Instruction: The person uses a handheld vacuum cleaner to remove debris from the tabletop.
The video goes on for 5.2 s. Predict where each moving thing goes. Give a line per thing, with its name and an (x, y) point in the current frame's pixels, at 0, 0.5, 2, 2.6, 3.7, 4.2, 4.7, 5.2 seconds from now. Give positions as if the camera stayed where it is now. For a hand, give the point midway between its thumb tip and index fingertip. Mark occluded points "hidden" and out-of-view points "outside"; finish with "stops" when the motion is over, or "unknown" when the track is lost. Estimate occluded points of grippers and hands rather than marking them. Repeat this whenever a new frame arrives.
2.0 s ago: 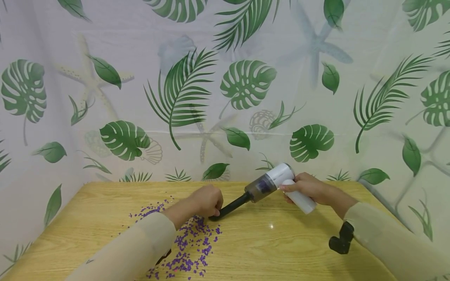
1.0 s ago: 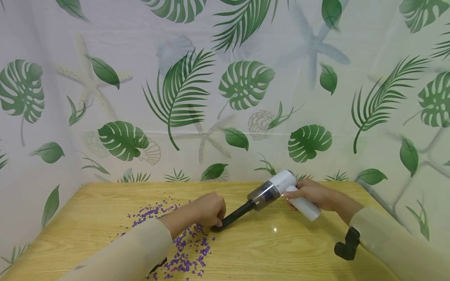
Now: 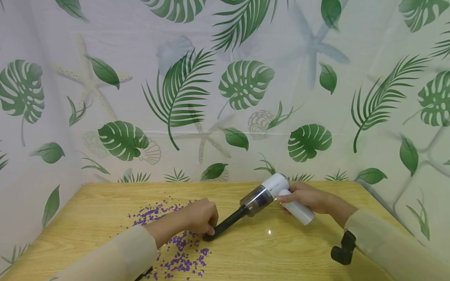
white handheld vacuum cleaner with black nozzle: (261, 197) (259, 200) (255, 210) (250, 215) (261, 186) (255, 179) (247, 179) (246, 179)
left hand: (222, 225) (220, 231) (215, 244) (209, 251) (219, 203) (216, 190) (210, 191) (208, 195)
right hand: (281, 195) (279, 198) (277, 207) (273, 213) (282, 187) (274, 182) (266, 180) (266, 180)

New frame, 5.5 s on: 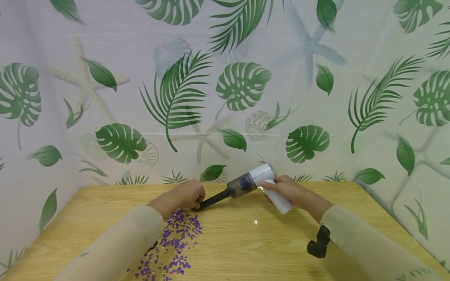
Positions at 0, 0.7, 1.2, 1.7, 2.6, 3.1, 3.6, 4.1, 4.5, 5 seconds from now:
white handheld vacuum cleaner with black nozzle: (247, 183) (249, 187) (250, 188) (252, 193) (250, 198) (246, 205) (241, 210) (239, 214) (237, 214) (246, 200)
left hand: (208, 200) (210, 206) (211, 210) (211, 214) (208, 223) (204, 231) (196, 238) (192, 245) (192, 245) (200, 222)
right hand: (266, 183) (269, 186) (271, 189) (272, 191) (270, 197) (269, 203) (265, 207) (262, 210) (262, 209) (268, 199)

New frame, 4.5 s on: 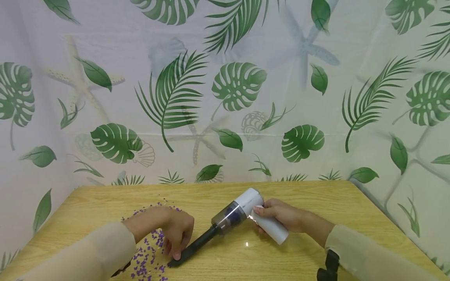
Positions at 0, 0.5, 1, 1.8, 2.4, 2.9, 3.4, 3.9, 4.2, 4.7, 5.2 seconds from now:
white handheld vacuum cleaner with black nozzle: (233, 213) (242, 200) (242, 186) (235, 182) (234, 187) (234, 190) (236, 193) (237, 194) (237, 195) (238, 197) (236, 199)
left hand: (189, 245) (196, 221) (196, 195) (193, 188) (194, 196) (194, 200) (194, 205) (195, 206) (196, 207) (196, 211) (194, 214)
right hand: (258, 208) (264, 198) (263, 188) (256, 182) (254, 188) (255, 190) (256, 194) (257, 196) (258, 197) (259, 199) (258, 201)

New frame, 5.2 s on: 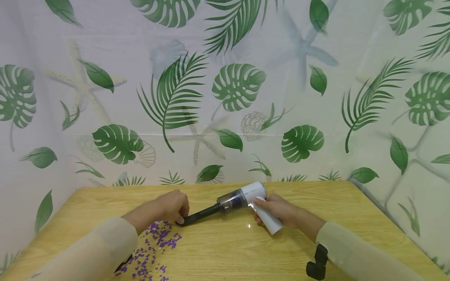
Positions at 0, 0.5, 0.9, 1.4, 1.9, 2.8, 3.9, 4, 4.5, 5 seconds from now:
white handheld vacuum cleaner with black nozzle: (236, 199) (235, 199) (235, 202) (234, 205) (231, 209) (227, 220) (234, 198) (234, 194) (230, 183) (216, 182)
left hand: (195, 214) (194, 216) (194, 219) (191, 225) (186, 233) (177, 252) (187, 212) (189, 204) (192, 185) (185, 183)
right hand: (258, 201) (258, 201) (258, 204) (258, 206) (255, 210) (251, 217) (257, 199) (256, 195) (251, 185) (237, 183)

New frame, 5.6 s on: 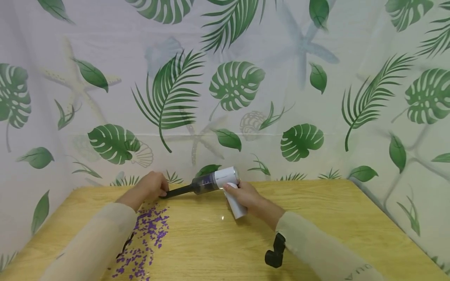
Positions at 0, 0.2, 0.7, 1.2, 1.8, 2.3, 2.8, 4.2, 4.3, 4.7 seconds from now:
white handheld vacuum cleaner with black nozzle: (209, 182) (214, 184) (220, 188) (221, 193) (220, 197) (221, 201) (219, 204) (215, 211) (215, 212) (214, 216)
left hand: (179, 189) (182, 192) (186, 198) (185, 204) (182, 210) (181, 215) (179, 220) (172, 230) (172, 232) (170, 239)
right hand: (234, 183) (238, 183) (244, 189) (244, 193) (243, 198) (244, 201) (243, 204) (240, 212) (240, 213) (240, 215)

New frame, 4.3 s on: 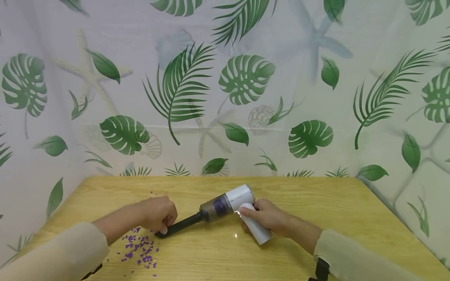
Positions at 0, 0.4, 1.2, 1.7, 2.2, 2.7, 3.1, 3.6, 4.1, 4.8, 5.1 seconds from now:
white handheld vacuum cleaner with black nozzle: (221, 205) (220, 209) (217, 219) (219, 226) (232, 207) (231, 195) (228, 188) (218, 183) (201, 177) (215, 181) (215, 182)
left hand: (179, 222) (177, 229) (173, 245) (173, 256) (189, 226) (192, 201) (193, 191) (186, 186) (173, 182) (182, 189) (181, 192)
right hand: (246, 207) (246, 209) (246, 218) (249, 222) (257, 208) (255, 199) (251, 193) (240, 188) (226, 182) (240, 184) (242, 187)

